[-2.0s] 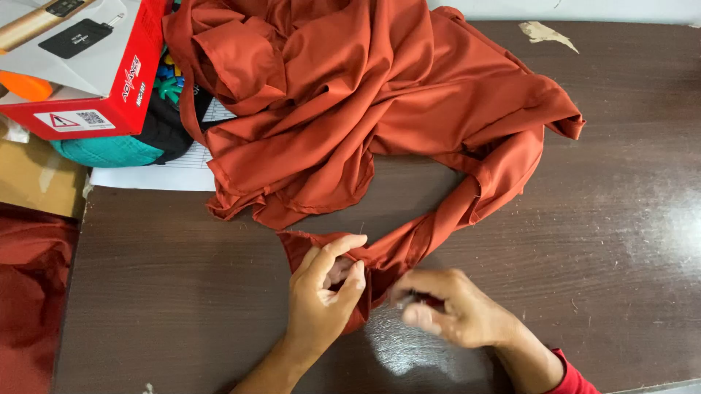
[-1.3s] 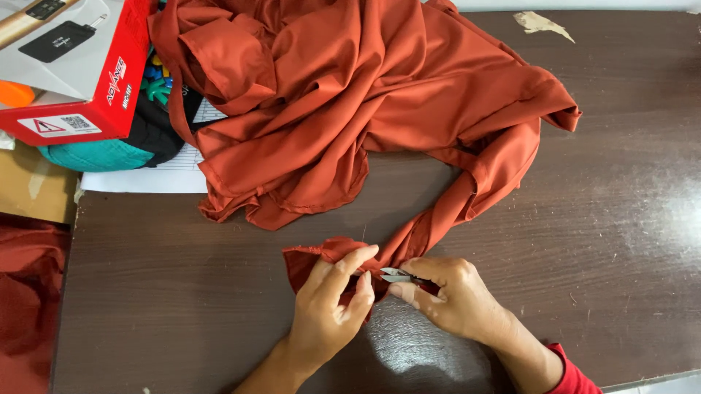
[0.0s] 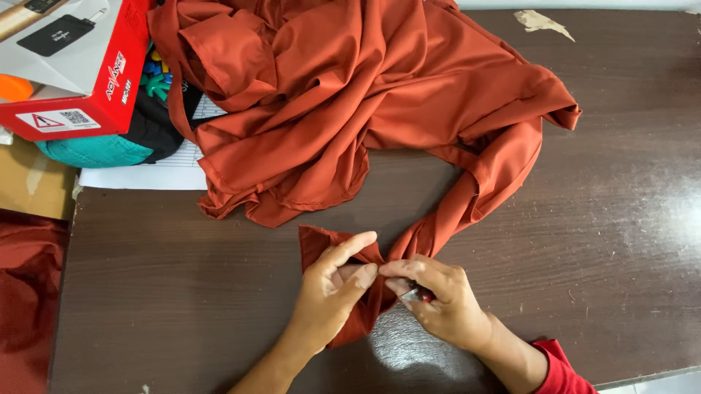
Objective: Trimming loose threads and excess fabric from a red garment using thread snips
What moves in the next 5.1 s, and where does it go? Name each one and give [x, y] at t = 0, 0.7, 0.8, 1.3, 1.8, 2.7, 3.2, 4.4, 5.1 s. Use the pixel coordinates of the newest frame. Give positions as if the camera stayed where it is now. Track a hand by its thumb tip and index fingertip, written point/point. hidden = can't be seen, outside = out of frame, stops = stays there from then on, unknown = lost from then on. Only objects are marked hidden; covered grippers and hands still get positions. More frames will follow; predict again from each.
red-handled thread snips: [417, 294] [426, 282] [423, 280] [431, 272] [410, 264] [421, 257] [432, 255] [437, 268] [445, 248]
left hand: [374, 271]/[373, 236] [361, 257]/[370, 251] [359, 255]/[368, 252] [379, 272]/[376, 262] [371, 267]/[375, 262] [374, 270]/[376, 262] [387, 284]/[390, 275] [342, 245]/[341, 237] [370, 273]/[375, 253]
right hand: [389, 287]/[385, 269] [392, 280]/[389, 272] [393, 272]/[391, 260] [399, 266]/[399, 272] [399, 278]/[403, 252] [406, 266]/[405, 245] [413, 253]/[413, 260] [409, 271]/[420, 275] [419, 247]/[426, 244]

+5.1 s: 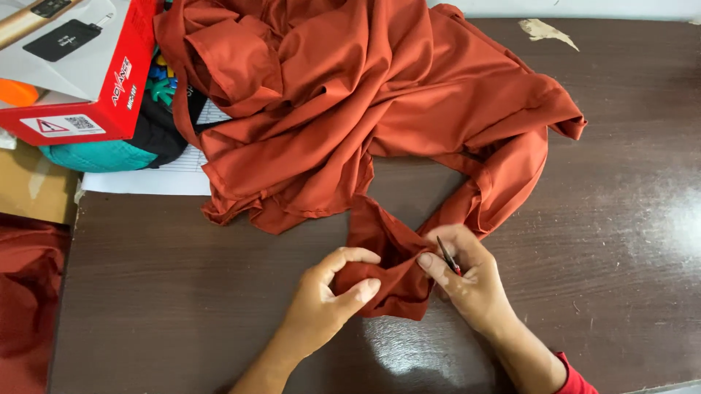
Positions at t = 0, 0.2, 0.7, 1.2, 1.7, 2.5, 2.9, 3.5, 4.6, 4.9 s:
red-handled thread snips: [449, 258] [452, 294] [447, 281] [458, 249] [429, 279] [413, 293] [413, 294] [417, 289] [412, 276] [420, 263]
left hand: [374, 283]/[379, 263] [373, 281]/[377, 265] [384, 294]/[394, 286] [366, 276]/[375, 311] [346, 242]/[351, 232] [374, 286]/[390, 282] [373, 288]/[390, 282] [358, 282]/[375, 292] [376, 283]/[381, 291] [365, 281]/[379, 287]
right hand: [423, 257]/[430, 254] [426, 272]/[428, 270] [414, 279]/[411, 283] [421, 256]/[416, 226] [397, 289]/[410, 301] [403, 307]/[405, 300] [406, 308]/[403, 303] [408, 299]/[407, 301] [401, 289]/[408, 270] [413, 271]/[411, 272]

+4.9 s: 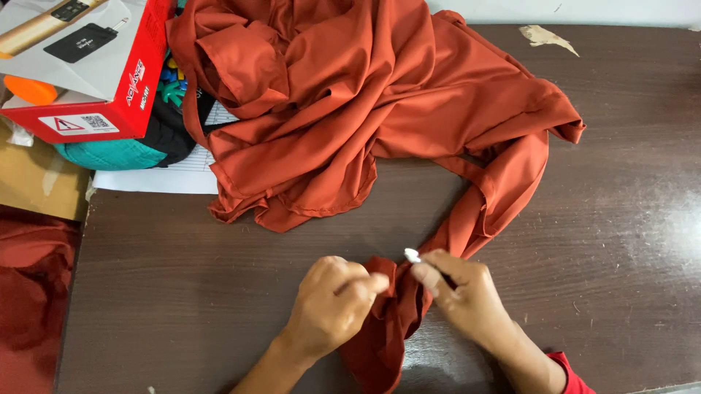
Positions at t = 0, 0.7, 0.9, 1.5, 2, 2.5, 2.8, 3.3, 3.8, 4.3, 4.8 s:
rust-red garment: [372, 114] [385, 113] [372, 112] [386, 115] [382, 125] [379, 124] [381, 120] [383, 118] [378, 120] [369, 121] [372, 120]
red-handled thread snips: [422, 263] [557, 195] [520, 191] [524, 181] [509, 206] [497, 207] [500, 210] [450, 249] [457, 265] [439, 314] [428, 268]
left hand: [368, 278]/[381, 285] [238, 235]/[234, 222] [379, 264]/[387, 253] [473, 173]/[452, 170] [368, 243]/[381, 253] [397, 276]/[398, 274] [405, 278]/[402, 277] [396, 273]/[397, 250] [396, 264]/[403, 260] [385, 259]/[391, 257] [391, 263]/[399, 258]
right hand: [415, 270]/[413, 272] [519, 186]/[508, 188] [499, 181]/[492, 183] [506, 168]/[491, 173] [488, 196]/[484, 220] [472, 198]/[472, 226] [476, 201]/[468, 208] [444, 251]/[430, 238] [420, 275]/[420, 245] [418, 328]/[421, 329] [416, 280]/[428, 279]

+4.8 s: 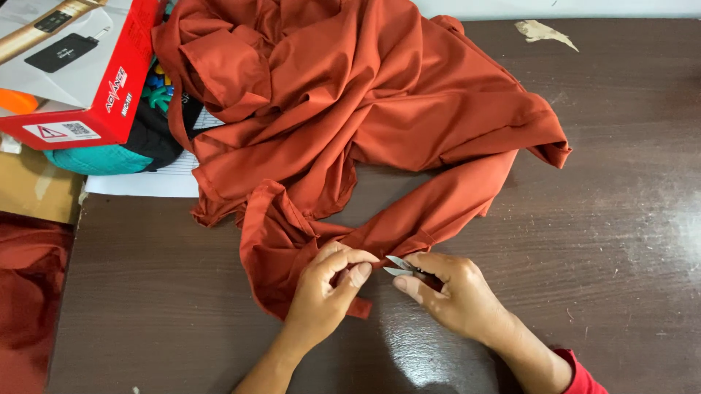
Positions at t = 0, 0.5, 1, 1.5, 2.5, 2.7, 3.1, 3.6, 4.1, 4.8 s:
rust-red garment: [348, 120] [350, 123] [348, 122] [348, 120] [369, 120] [366, 119] [361, 119] [362, 120] [363, 121] [370, 122]
red-handled thread snips: [410, 270] [410, 274] [413, 287] [412, 349] [492, 211] [522, 203] [519, 213] [442, 245] [442, 244] [457, 239]
left hand: [368, 266]/[378, 261] [375, 274]/[384, 269] [365, 292]/[391, 259] [332, 258]/[357, 245] [441, 257]/[423, 232] [420, 236]/[418, 236] [408, 239]/[419, 240] [408, 236]/[417, 242] [411, 239]/[420, 242] [421, 253]/[431, 262]
right hand: [396, 283]/[410, 282] [396, 281]/[412, 293] [397, 283]/[390, 273] [403, 364]/[404, 354] [459, 220]/[458, 227] [483, 218]/[488, 212] [504, 214]/[503, 182] [446, 256]/[434, 230] [446, 254]/[436, 230] [462, 245]/[450, 229]

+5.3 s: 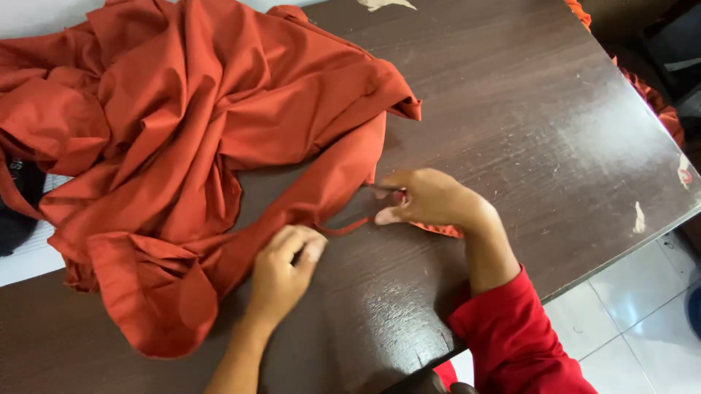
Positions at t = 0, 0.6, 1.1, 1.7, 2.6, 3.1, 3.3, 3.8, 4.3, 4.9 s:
rust-red garment: [214, 131] [207, 135] [200, 134] [213, 133] [224, 114] [216, 187] [213, 214] [262, 163] [248, 127] [230, 82]
red-handled thread snips: [389, 192] [344, 196] [343, 205] [509, 110] [552, 88] [463, 133] [442, 144] [403, 225] [378, 177] [357, 137]
left hand: [322, 243]/[325, 240] [340, 262]/[357, 264] [303, 242]/[303, 246] [284, 231]/[265, 209] [237, 239]/[206, 204] unknown
right hand: [373, 222]/[382, 200] [324, 221]/[330, 226] [316, 225]/[318, 219] [471, 113]/[466, 115] [554, 113]/[548, 108] [450, 135]/[453, 113] [434, 151]/[431, 143] [382, 229]/[369, 198] unknown

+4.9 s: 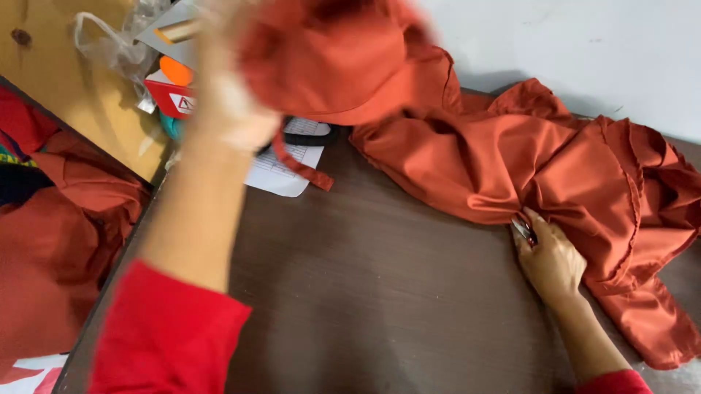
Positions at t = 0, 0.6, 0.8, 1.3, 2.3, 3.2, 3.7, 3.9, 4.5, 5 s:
rust-red garment: [504, 148] [501, 180] [506, 179] [517, 184] [498, 183] [490, 180] [470, 186] [483, 180] [473, 176] [460, 180]
red-handled thread snips: [526, 231] [484, 281] [451, 290] [446, 315] [478, 309] [490, 308] [387, 377] [400, 186] [378, 210] [385, 205]
left hand: [307, 22]/[308, 17] [361, 238]/[371, 230] [362, 242]/[372, 240] [408, 268]/[398, 267] [413, 320]/[426, 321] [357, 259]/[359, 257] [307, 188]/[317, 189] [299, 171]/[280, 162] [340, 188]/[332, 190] [271, 170]/[265, 145]
right hand: [514, 228]/[527, 208] [467, 270]/[457, 267] [423, 292]/[429, 275] [417, 300]/[419, 302] [461, 338]/[433, 291] [472, 281]/[471, 277] outside/[342, 393] [373, 191]/[365, 191] [346, 219]/[351, 192] [366, 220]/[365, 212]

